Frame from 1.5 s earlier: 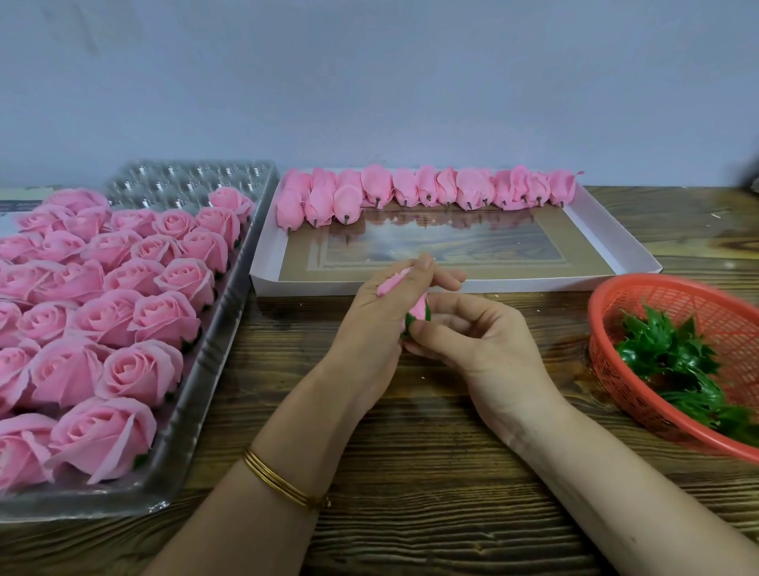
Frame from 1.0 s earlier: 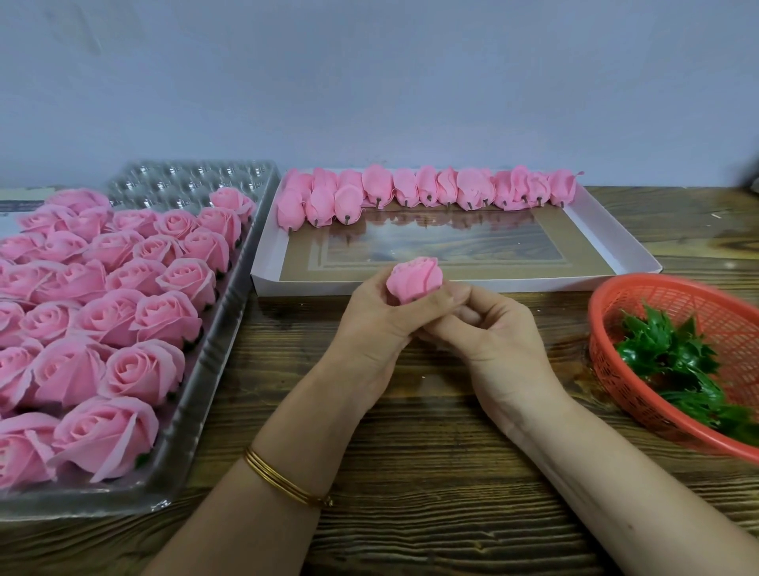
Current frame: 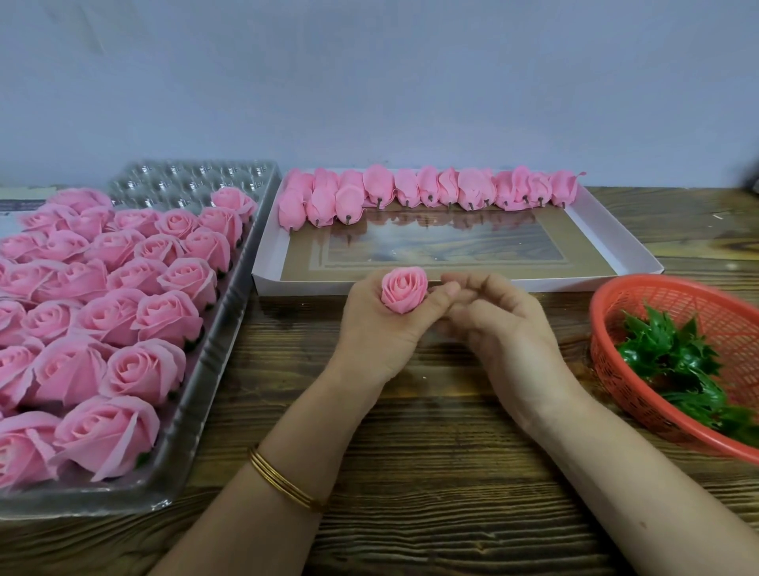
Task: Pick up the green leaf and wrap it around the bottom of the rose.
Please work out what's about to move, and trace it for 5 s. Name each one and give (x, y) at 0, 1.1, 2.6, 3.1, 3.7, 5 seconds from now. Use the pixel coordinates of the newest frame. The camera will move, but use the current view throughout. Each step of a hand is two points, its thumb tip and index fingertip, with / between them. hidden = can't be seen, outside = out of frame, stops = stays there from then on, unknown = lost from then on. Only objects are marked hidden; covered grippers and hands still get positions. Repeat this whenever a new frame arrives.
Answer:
pink rose with green leaf base: (403, 291) (440, 311) (449, 322) (442, 315) (441, 315) (452, 332)
left hand: (455, 291)/(450, 297) (466, 315)/(467, 328) (494, 369)/(487, 353) (495, 354)/(482, 341) (481, 346)/(469, 343) (483, 368)/(481, 337)
right hand: (449, 319)/(435, 287) (402, 310)/(402, 278) (437, 324)/(406, 301) (442, 308)/(397, 288) (460, 278)/(437, 294) (434, 345)/(427, 328)

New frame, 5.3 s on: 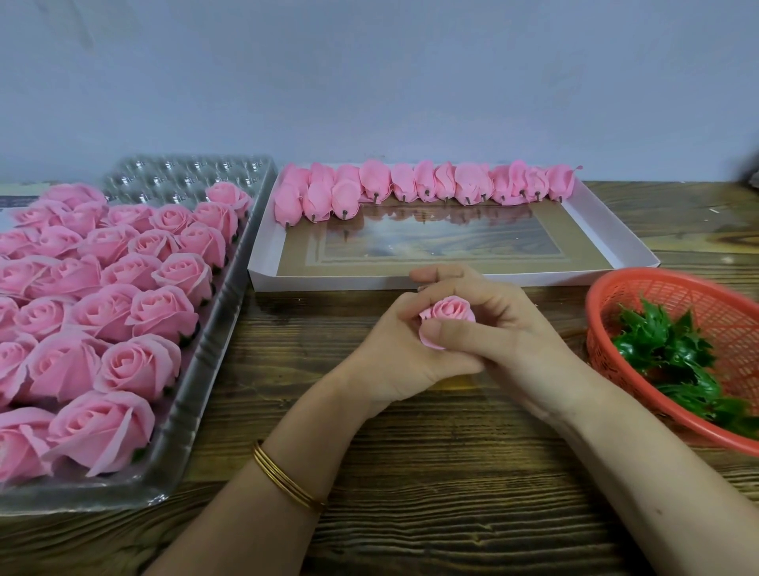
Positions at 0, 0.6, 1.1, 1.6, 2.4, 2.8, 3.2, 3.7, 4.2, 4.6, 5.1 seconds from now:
pink rose with green leaf base: (447, 322) (448, 324) (450, 328) (435, 312) (426, 302) (418, 296) (401, 284) (404, 286) (411, 285) (412, 281) (411, 278)
left hand: (478, 362)/(485, 323) (500, 368)/(484, 358) (498, 372)/(514, 333) (490, 352)/(474, 340) (481, 336)/(464, 336) (472, 324)/(474, 316) (452, 303)/(455, 296) (462, 305)/(452, 294) (465, 308)/(449, 291) (460, 310)/(457, 289) (459, 282)/(417, 211)
right hand: (420, 338)/(406, 315) (467, 317)/(435, 299) (450, 341)/(424, 328) (452, 318)/(403, 285) (443, 306)/(401, 280) (449, 306)/(401, 278) (463, 313)/(416, 265) (401, 344)/(410, 283) (402, 341)/(413, 275) (410, 339)/(417, 277) (414, 328)/(433, 275)

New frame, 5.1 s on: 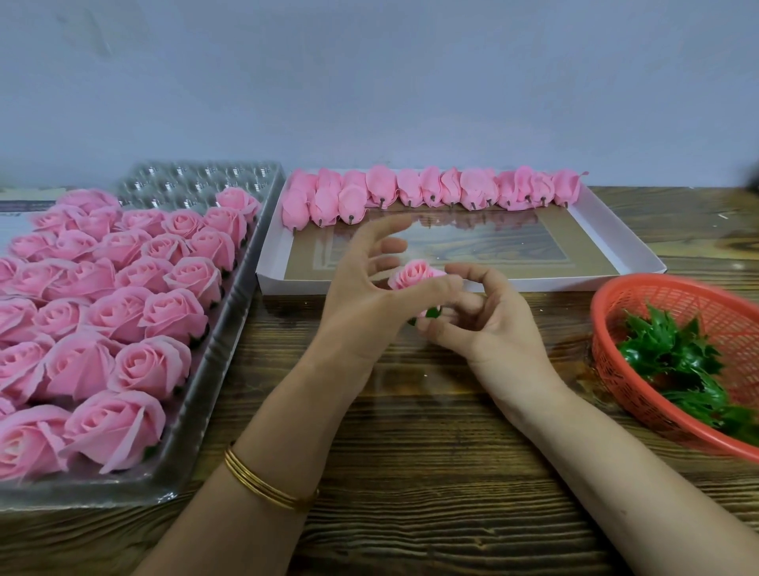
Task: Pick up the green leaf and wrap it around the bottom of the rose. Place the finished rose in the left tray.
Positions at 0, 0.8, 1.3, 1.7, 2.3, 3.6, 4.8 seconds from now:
pink rose with green leaf base: (416, 283) (435, 294) (430, 286) (401, 256) (222, 147) hidden hidden
left hand: (463, 286)/(423, 217) (453, 297)/(436, 287) (437, 285)/(427, 283) (407, 254)/(394, 261) (234, 147)/(230, 151) (209, 205)/(202, 221) (200, 201)/(214, 199)

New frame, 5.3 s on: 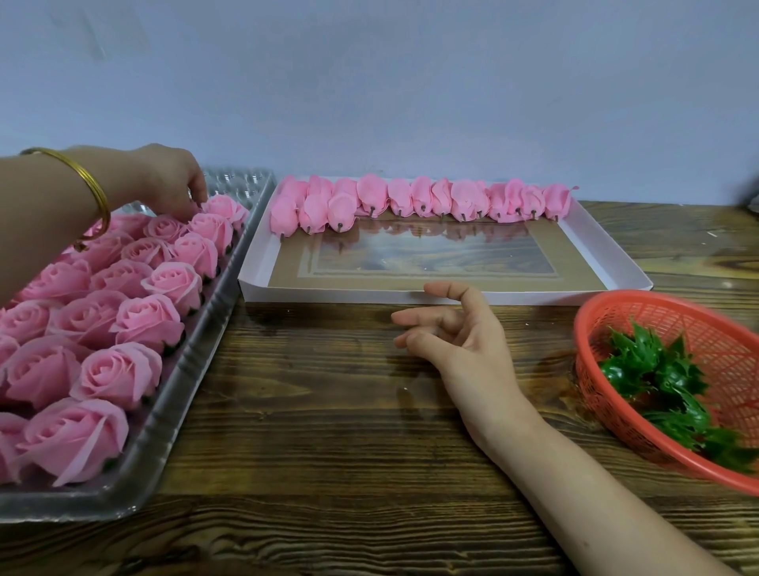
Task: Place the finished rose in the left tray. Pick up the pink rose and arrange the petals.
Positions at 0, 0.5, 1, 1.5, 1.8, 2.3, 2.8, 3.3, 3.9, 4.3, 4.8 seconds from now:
left hand: (191, 214)/(199, 204) (188, 212)/(199, 207) (190, 213)/(205, 200) (237, 146)/(261, 142) (315, 159)/(335, 158) (349, 231)/(358, 230) (342, 251)/(350, 249) (337, 246)/(344, 242) (330, 242)/(336, 236) stops
right hand: (407, 338)/(420, 291) (403, 341)/(419, 292) (406, 340)/(419, 291) (408, 341)/(422, 291) (407, 340)/(422, 290) (407, 335)/(421, 289) (409, 326)/(424, 282) (402, 244)/(406, 227) (348, 217)/(365, 221) (345, 210)/(359, 217) (333, 217)/(342, 215)

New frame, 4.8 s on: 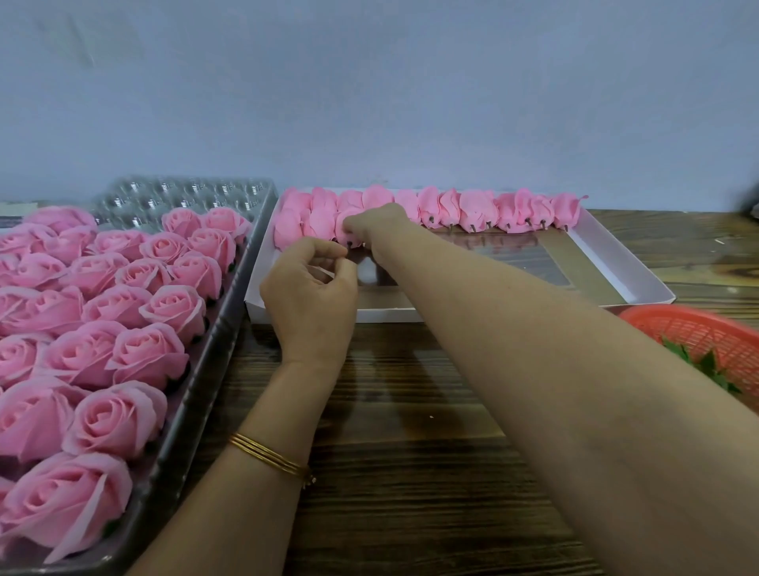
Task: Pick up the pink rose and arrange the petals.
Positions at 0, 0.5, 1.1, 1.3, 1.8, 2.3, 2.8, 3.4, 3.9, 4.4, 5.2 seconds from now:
pink rose: (349, 224) (358, 225) (365, 222) (366, 220) (374, 207) (386, 195) (420, 235) (437, 280) (427, 295) (421, 300) (445, 328)
left hand: (342, 258)/(351, 252) (340, 257)/(349, 250) (340, 255)/(348, 249) (340, 254)/(346, 247) (340, 254)/(346, 247) (346, 252)/(351, 243) (420, 266)/(438, 265) (471, 295)/(468, 293) (471, 309)/(473, 299) (460, 310)/(454, 306) (472, 339)/(459, 329)
right hand: (340, 230)/(350, 228) (366, 220)/(377, 225) (360, 225)/(371, 217) (360, 224)/(375, 212) (375, 206)/(390, 200) (386, 209)/(409, 206) (410, 252)/(430, 245) (425, 309)/(442, 291) (430, 326)/(442, 298) (454, 331)/(444, 318) (443, 316)/(461, 307)

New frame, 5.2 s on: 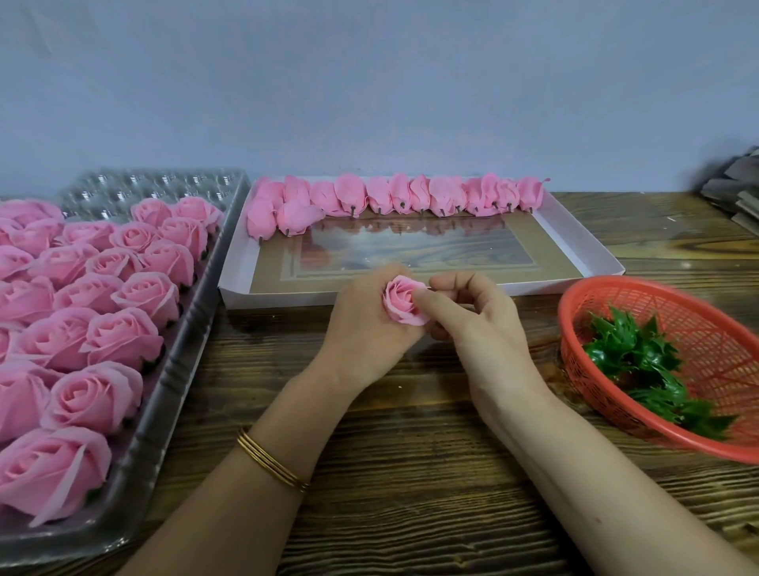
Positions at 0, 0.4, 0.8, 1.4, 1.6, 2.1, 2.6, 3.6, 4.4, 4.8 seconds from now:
pink rose: (406, 300) (406, 300) (386, 279) (396, 282) (395, 280) (387, 279) stops
left hand: (435, 313)/(423, 304) (438, 307)/(421, 310) (425, 288)/(404, 294) (435, 292)/(419, 289) (438, 294)/(427, 281) (440, 299)/(437, 286) (447, 306)/(435, 287) (433, 293)/(434, 286) (432, 296)/(433, 287) (433, 284)/(423, 290)
right hand: (407, 292)/(425, 284) (419, 285)/(411, 297) (407, 346)/(404, 302) (377, 330)/(397, 297) (380, 327)/(397, 294) (377, 323)/(374, 297) (379, 331)/(399, 305) (385, 321)/(381, 296) (383, 321)/(377, 305) (378, 325)/(388, 300)

